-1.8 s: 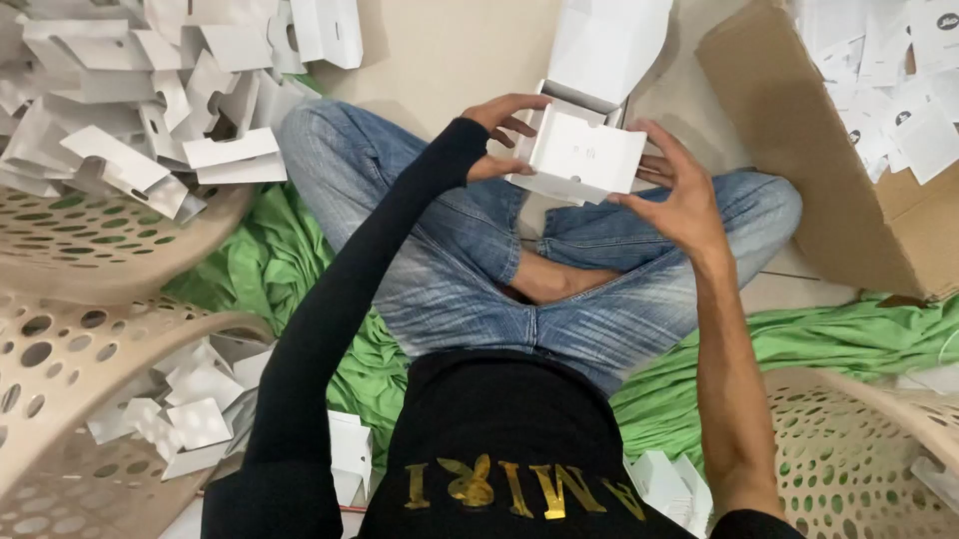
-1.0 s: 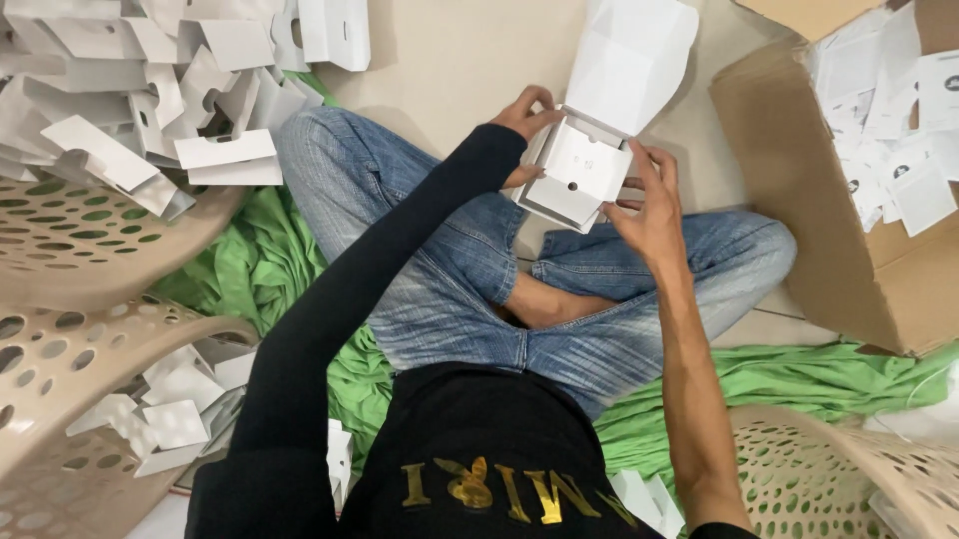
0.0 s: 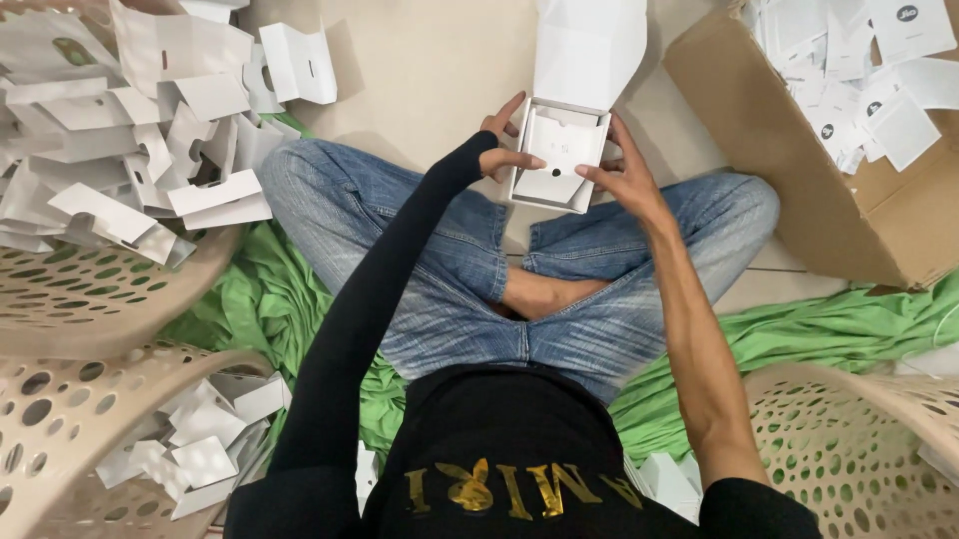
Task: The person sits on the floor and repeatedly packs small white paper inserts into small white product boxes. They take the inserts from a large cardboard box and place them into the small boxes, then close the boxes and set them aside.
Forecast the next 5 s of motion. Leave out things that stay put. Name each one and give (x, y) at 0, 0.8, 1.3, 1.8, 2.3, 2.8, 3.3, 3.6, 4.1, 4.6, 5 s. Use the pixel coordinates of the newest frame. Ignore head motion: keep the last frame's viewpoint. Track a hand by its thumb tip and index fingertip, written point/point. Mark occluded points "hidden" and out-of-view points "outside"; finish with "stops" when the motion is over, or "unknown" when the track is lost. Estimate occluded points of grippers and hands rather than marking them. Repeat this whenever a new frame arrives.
small white product box: (562, 147) (557, 148) (552, 138) (583, 139) (564, 145) hidden hidden hidden hidden hidden hidden
white cardboard tray with hole: (557, 156) (553, 151) (544, 153) (570, 174) hidden hidden hidden hidden hidden hidden hidden
small white product box: hidden hidden hidden outside outside outside outside (556, 104) (533, 142) (513, 140) (523, 151)
left hand: (540, 167)/(517, 93) (514, 167)/(530, 106) (528, 100)/(515, 42) (537, 137)/(539, 67) (526, 186)/(535, 176) (429, 62)/outside outside (487, 122)/(517, 61) (492, 172)/(492, 162) (493, 118)/(478, 73) (465, 60)/(476, 60)
right hand: (578, 171)/(610, 107) (568, 177)/(606, 99) (584, 125)/(628, 55) (604, 160)/(623, 96) (593, 191)/(581, 167) (514, 195)/(526, 136) (523, 196)/(523, 164) (610, 145)/(586, 117) (556, 170)/(606, 132) (542, 176)/(546, 151) (552, 202)/(551, 173)

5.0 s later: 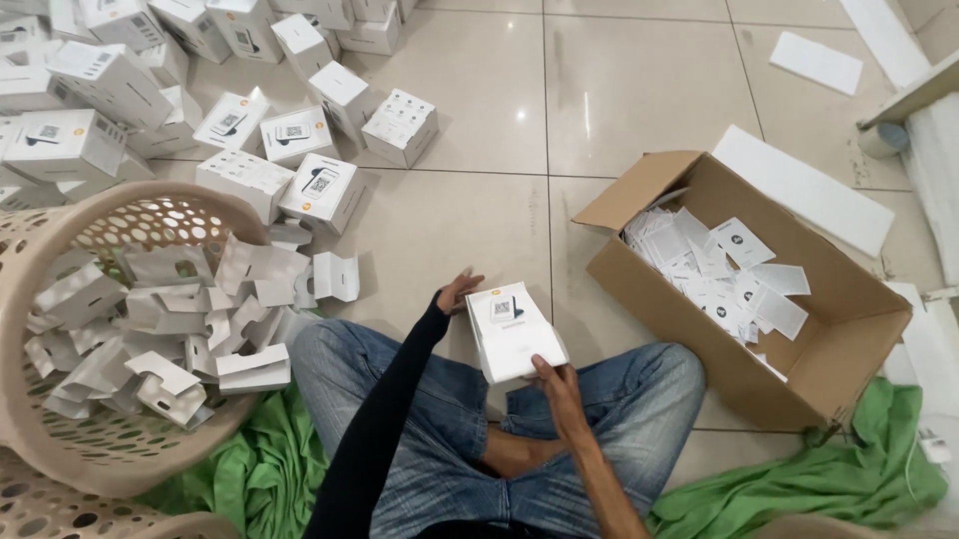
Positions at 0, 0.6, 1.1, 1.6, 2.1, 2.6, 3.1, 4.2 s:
small white product box: (514, 334) (514, 309) stops
white leaflet with round logo: (739, 243) (739, 243) (729, 241) (695, 231) (679, 245) (673, 247) (679, 245) (677, 253)
left hand: (469, 278)/(476, 280) (484, 324)/(459, 292) (674, 274)/(682, 239) (698, 228)/(694, 218) (680, 241)/(678, 225) (672, 241)/(664, 225) (680, 239)/(672, 225) (679, 243)/(674, 235)
right hand: (538, 359)/(536, 344) (591, 284)/(597, 254) (740, 275)/(744, 257) (749, 281)/(747, 270) (757, 272)/(760, 258) (773, 324)/(754, 305) (709, 329)/(709, 275) (763, 274)/(758, 264)

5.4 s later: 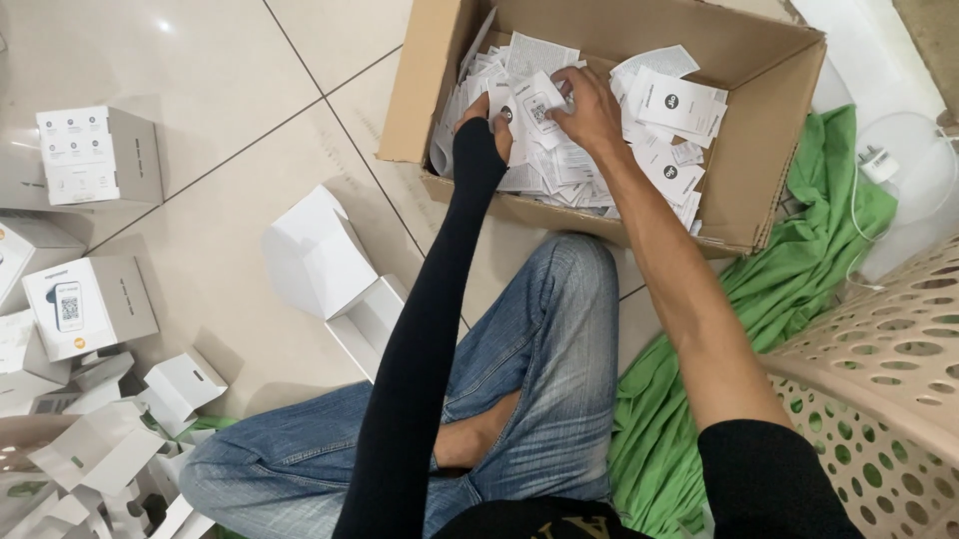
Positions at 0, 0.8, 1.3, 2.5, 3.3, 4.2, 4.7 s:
small white product box: (360, 307) (360, 307) (360, 307) (352, 362) (332, 347) (375, 343) (381, 323)
white leaflet with round logo: (506, 115) (506, 115) (453, 269) hidden hidden hidden hidden
white leaflet with QR code: (541, 108) (564, 74) (467, 260) (362, 346) (362, 346) hidden hidden
folded white cardboard insert: (184, 385) (184, 385) (184, 385) (179, 379) (412, 384) (383, 341) (383, 334)
left hand: (499, 115)/(490, 92) (500, 115)/(489, 93) (455, 258)/(460, 245) (247, 384)/(213, 373) (366, 408)/(360, 380) (350, 434)/(324, 420) outside
right hand: (544, 118)/(555, 80) (575, 91)/(581, 79) (494, 273)/(487, 244) (392, 375)/(382, 355) (387, 404)/(363, 385) (309, 411)/(290, 399) outside

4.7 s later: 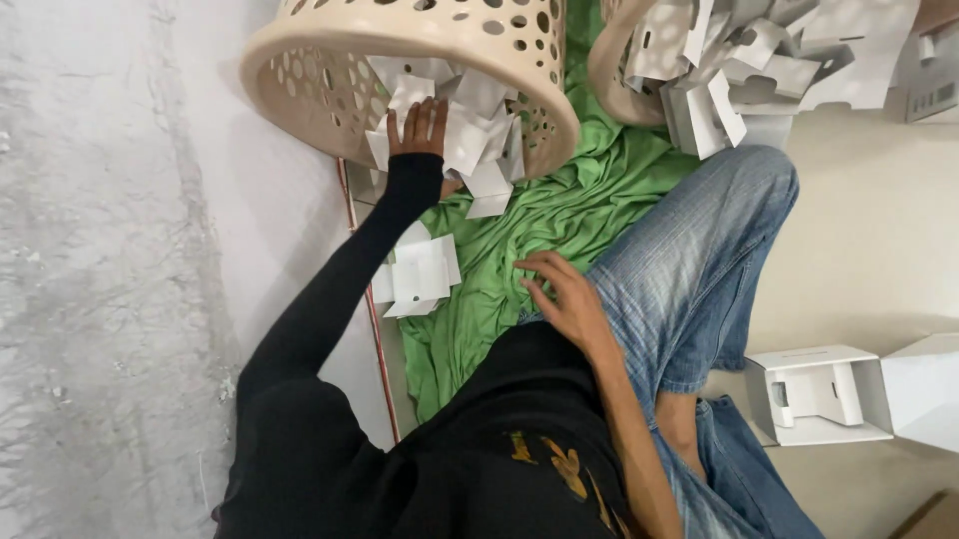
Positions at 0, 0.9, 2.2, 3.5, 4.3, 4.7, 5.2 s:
small white product box: (824, 395) (824, 395) (838, 452) (913, 474) (854, 450) (862, 427) hidden
white cardboard tray with hole: (412, 108) (741, 358) (861, 465) (918, 481) hidden hidden hidden
left hand: (458, 176)/(439, 96) (708, 295)/(723, 285) (827, 430)/(923, 439) (894, 443)/outside (792, 368)/(880, 427) (769, 421)/(772, 415) outside
right hand: (524, 283)/(516, 263) (769, 414)/(804, 389) (854, 499)/(941, 498) outside (858, 531)/(935, 499) (780, 478)/(797, 450) (797, 438)/(849, 431)

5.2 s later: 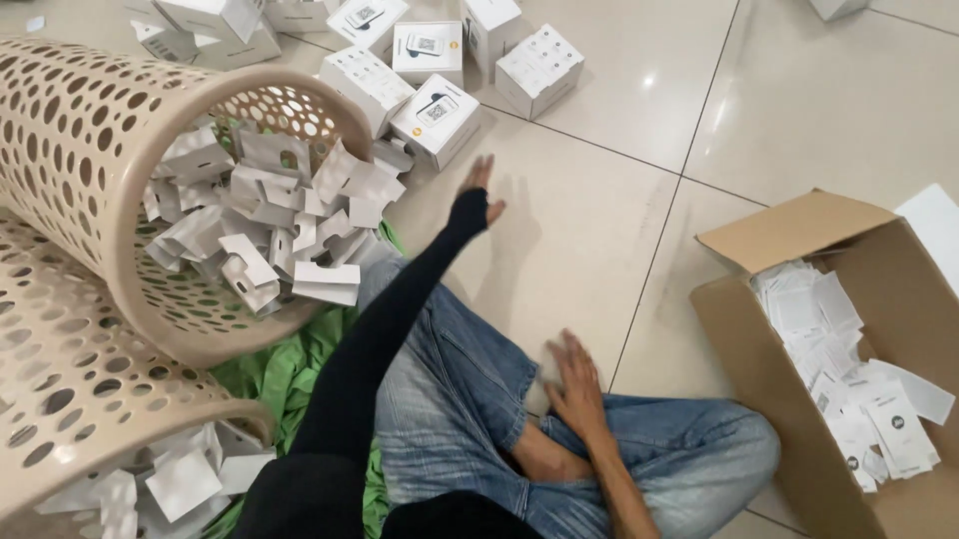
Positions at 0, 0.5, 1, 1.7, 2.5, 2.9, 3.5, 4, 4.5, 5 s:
small white product box: (436, 120) (493, 168) (551, 329) (551, 341) stops
white leaflet with round logo: hidden hidden hidden hidden hidden hidden (851, 390) (822, 366) (853, 346) (774, 342)
white leaflet with QR code: hidden hidden hidden hidden hidden hidden (830, 407) (830, 407) (830, 407) (800, 390)
left hand: (504, 204)/(488, 154) (464, 229)/(454, 163) (528, 335)/(505, 284) (525, 319)/(514, 296) (525, 337)/(506, 299) (519, 320)/(499, 281) (809, 357)/(842, 347) (799, 391)/(812, 348) (824, 335)/(827, 299) (780, 339)/(776, 324)
right hand: (546, 374)/(552, 339) (523, 378)/(528, 339) (563, 352)/(572, 335) (580, 346)/(589, 321) (539, 297)/(542, 259) (662, 367)/(666, 336) (843, 427)/(882, 396) (844, 377)/(836, 374) (850, 370)/(853, 371) (794, 397)/(829, 376)

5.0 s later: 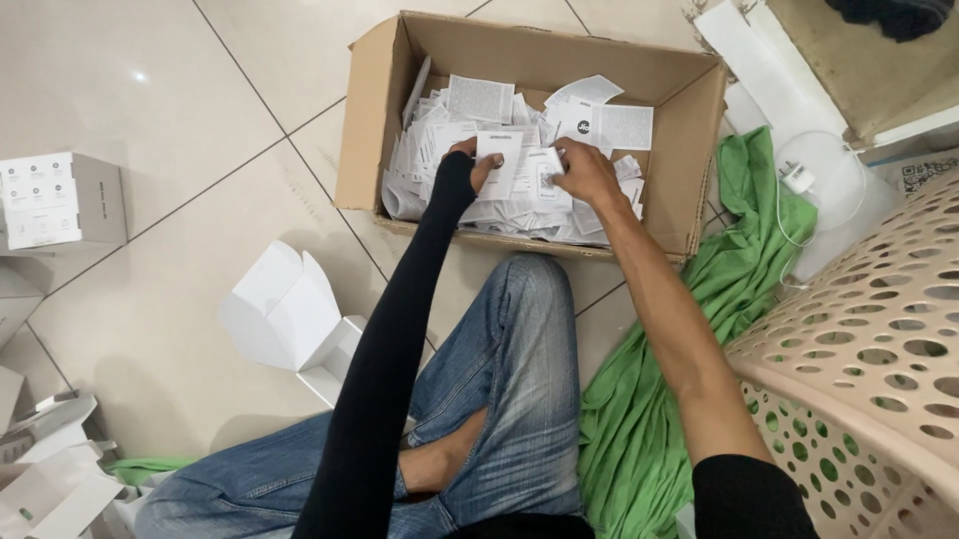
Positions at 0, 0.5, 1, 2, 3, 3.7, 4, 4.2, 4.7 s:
small white product box: (330, 356) (330, 356) (330, 356) (330, 356) (330, 356) (330, 356) (330, 356) (330, 356) (317, 407)
white leaflet with round logo: (498, 162) (506, 185) (517, 148) (487, 144) (456, 103) (354, 164) (374, 284) (366, 339) (323, 417)
white leaflet with QR code: (545, 178) (573, 149) (567, 121) (528, 156) (485, 128) (390, 180) (396, 285) (382, 339) hidden
left hand: (495, 158)/(487, 144) (508, 175)/(491, 155) (512, 137)/(518, 129) (475, 133)/(492, 140) (455, 114)/(458, 114) (345, 182)/(332, 162) (359, 280)/(368, 259) (362, 328)/(361, 312) (148, 473)/(70, 480)
right hand: (550, 185)/(556, 143) (589, 125)/(590, 119) (590, 89)/(588, 85) (545, 128)/(543, 122) (524, 111)/(513, 104) (498, 118)/(501, 112) (393, 258)/(387, 237) (367, 333)/(352, 304) (338, 388)/(318, 372)

